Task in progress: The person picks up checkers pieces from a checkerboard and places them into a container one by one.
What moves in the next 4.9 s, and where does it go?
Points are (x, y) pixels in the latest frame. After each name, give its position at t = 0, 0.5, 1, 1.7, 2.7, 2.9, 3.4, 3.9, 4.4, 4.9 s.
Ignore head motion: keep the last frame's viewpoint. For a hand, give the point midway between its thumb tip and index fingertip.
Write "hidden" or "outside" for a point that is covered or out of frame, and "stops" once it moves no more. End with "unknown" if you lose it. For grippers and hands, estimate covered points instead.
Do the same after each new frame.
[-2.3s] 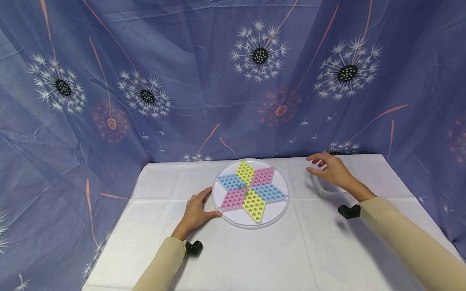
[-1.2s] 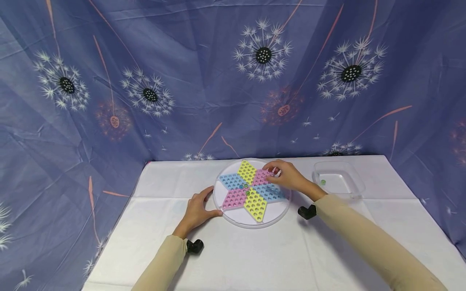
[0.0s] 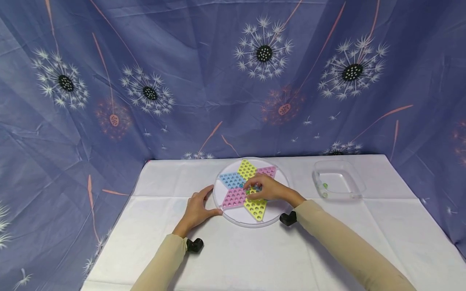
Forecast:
green glass marble: (248, 193) (248, 193) (248, 193) (247, 193) (247, 193) (249, 192) (250, 182) (250, 171) (251, 169) (263, 166)
right hand: (250, 194) (251, 194) (251, 194) (251, 194) (251, 194) (252, 193) (254, 184) (253, 172) (255, 172) (266, 168)

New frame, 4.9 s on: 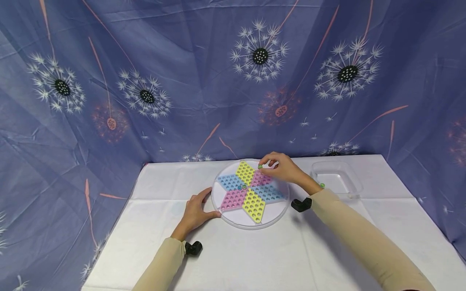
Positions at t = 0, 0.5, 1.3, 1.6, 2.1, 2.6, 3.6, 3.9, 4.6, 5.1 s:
green glass marble: (261, 167) (286, 161) (321, 160) (326, 164) (324, 168) (323, 172) (324, 185) stops
right hand: (264, 169) (289, 164) (324, 162) (329, 163) (327, 167) (326, 173) (325, 174) (326, 172) (314, 162) (299, 165)

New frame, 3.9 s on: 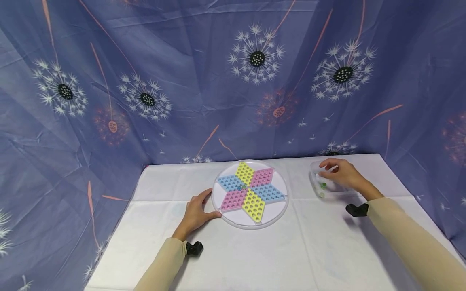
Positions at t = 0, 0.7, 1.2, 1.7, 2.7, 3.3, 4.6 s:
right hand: (324, 171) (312, 162) (297, 165) (277, 169) (249, 185) (248, 190) (248, 189)

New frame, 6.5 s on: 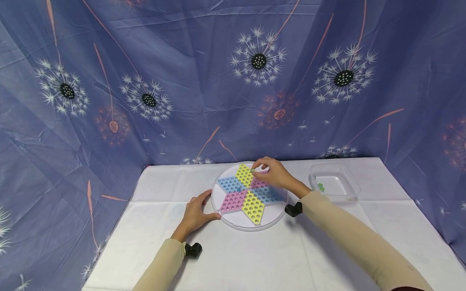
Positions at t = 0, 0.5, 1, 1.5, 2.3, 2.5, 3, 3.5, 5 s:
pale green glass marble: (253, 170) (272, 166) (297, 162) (317, 162) (324, 166) (324, 167) (320, 172) (320, 173) hidden
right hand: (257, 173) (276, 168) (301, 164) (322, 163) (329, 167) (328, 168) (324, 172) (324, 173) (324, 166)

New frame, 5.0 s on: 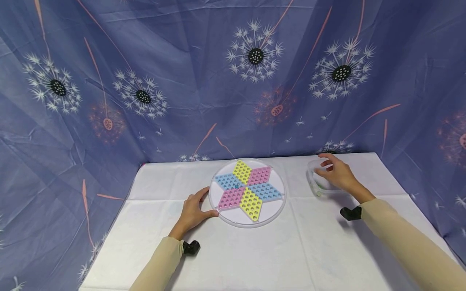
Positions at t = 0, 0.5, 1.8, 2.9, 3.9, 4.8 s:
right hand: (321, 162) (316, 155) (283, 161) (245, 173) (239, 186) (239, 188)

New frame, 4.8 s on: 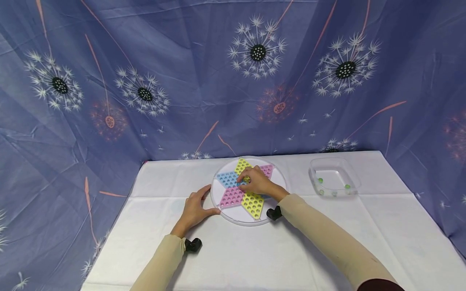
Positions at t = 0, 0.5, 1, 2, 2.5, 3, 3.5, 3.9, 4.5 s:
blue glass marble: (238, 184) (238, 185) (238, 184) (241, 169) (247, 163) (256, 161) (271, 160) (288, 158) (310, 158)
right hand: (241, 186) (242, 187) (241, 187) (244, 170) (251, 165) (260, 164) (275, 162) (292, 160) (314, 159)

